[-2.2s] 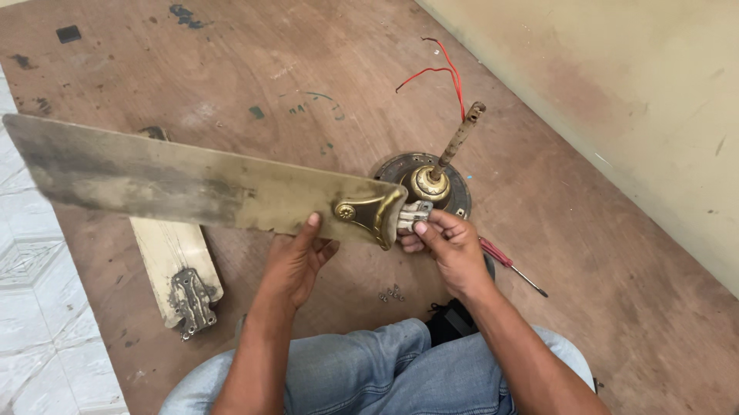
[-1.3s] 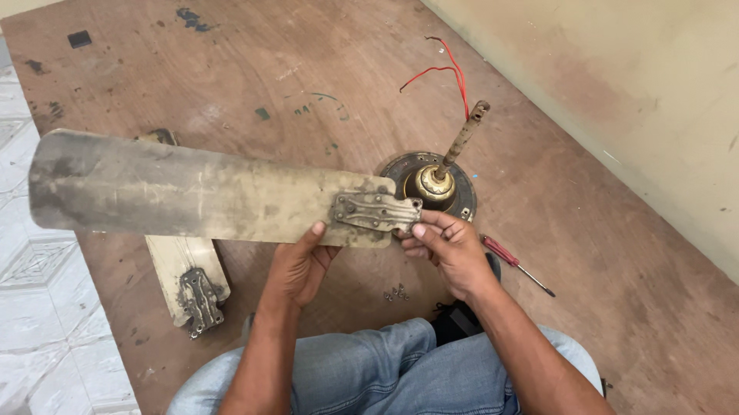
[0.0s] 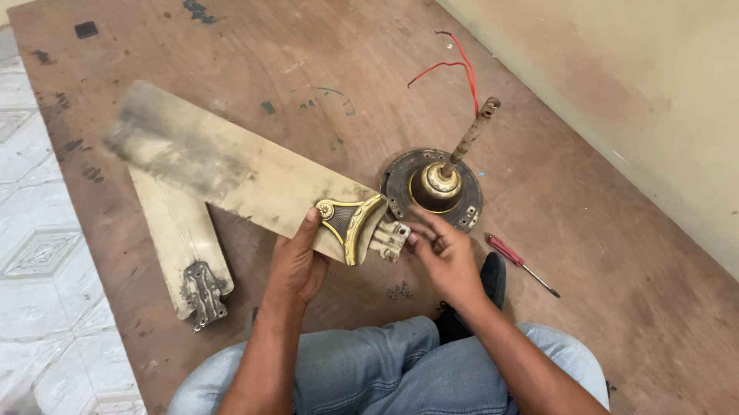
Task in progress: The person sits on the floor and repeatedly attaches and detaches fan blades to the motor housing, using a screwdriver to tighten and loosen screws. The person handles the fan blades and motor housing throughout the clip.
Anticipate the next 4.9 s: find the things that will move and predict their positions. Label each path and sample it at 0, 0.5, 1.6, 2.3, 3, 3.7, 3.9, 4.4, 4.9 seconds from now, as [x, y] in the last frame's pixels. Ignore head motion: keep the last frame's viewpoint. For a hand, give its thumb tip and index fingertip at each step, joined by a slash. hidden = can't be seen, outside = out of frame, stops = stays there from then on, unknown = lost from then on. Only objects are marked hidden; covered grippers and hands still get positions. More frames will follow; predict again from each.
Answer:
grey-stained cream fan blade: [256, 179] [246, 201] [239, 191] [251, 179] [234, 116] stops
cream fan blade with dark streaks: [178, 231] [178, 231] [178, 231] [178, 231] [178, 231] [191, 215] [190, 214] [182, 185] [263, 203]
left hand: [312, 210]/[315, 196] [348, 234]/[350, 217] [316, 214]/[319, 202] [286, 214]/[275, 211] [227, 204]/[203, 201] [233, 306]/[213, 308] [224, 309]/[205, 297] [239, 234]/[193, 229] [352, 255]/[338, 231]
right hand: [412, 239]/[406, 208] [426, 221]/[413, 209] [403, 257]/[383, 233] [417, 274]/[416, 247] [417, 278]/[417, 252] [420, 284]/[418, 258] [420, 284]/[420, 259] [416, 279]/[414, 253] [394, 237]/[373, 242]

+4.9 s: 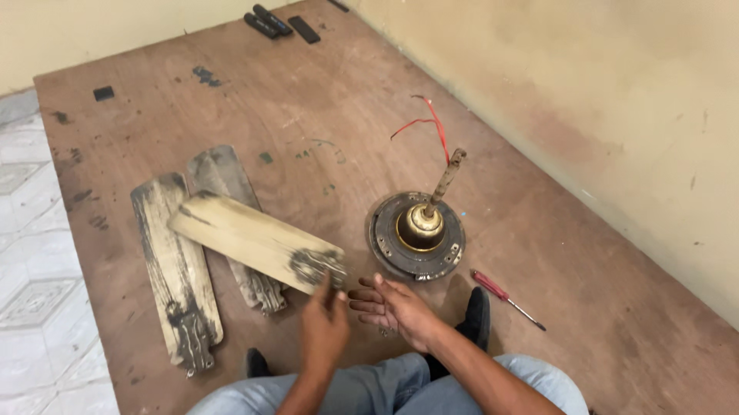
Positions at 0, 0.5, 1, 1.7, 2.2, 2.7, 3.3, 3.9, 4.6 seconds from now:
cream fan blade with dark streaks: [256, 240] [277, 243] [283, 245] [260, 207] [247, 207] [246, 212] [256, 215] [282, 222] [252, 211]
left hand: [339, 293]/[326, 271] [364, 300]/[349, 283] [314, 280]/[325, 275] [270, 245]/[270, 230] [259, 237]/[272, 221] [296, 239]/[290, 227] [292, 236]/[292, 227] [298, 245]/[319, 231] [334, 250]/[342, 235]
right hand: [378, 276]/[360, 281] [377, 280]/[370, 285] [377, 279]/[372, 278] [427, 241]/[418, 230] [421, 245]/[417, 232] [432, 238]/[433, 220] [424, 245]/[415, 234] [423, 254]/[409, 244] [405, 256]/[397, 252]

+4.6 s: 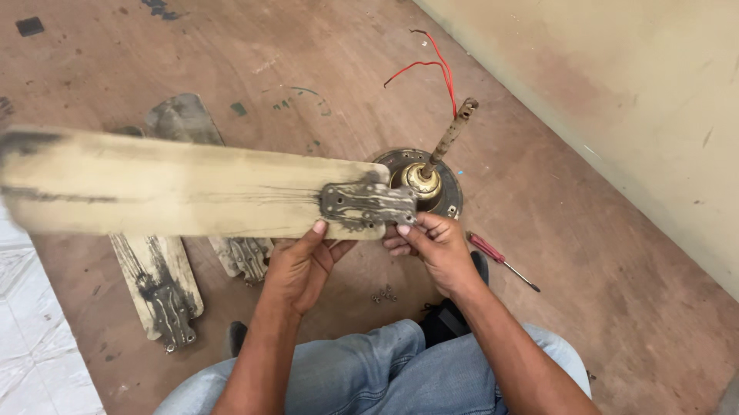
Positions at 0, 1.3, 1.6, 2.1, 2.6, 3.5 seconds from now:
cream fan blade with dark streaks: [208, 190] [226, 264] [232, 260] [242, 263] stops
left hand: [321, 224]/[330, 204] [335, 242]/[325, 232] [334, 244]/[324, 235] [337, 248]/[327, 240] [342, 246]/[332, 242] [342, 249]/[332, 245]
right hand: [403, 227]/[393, 222] [398, 291]/[398, 273] stops

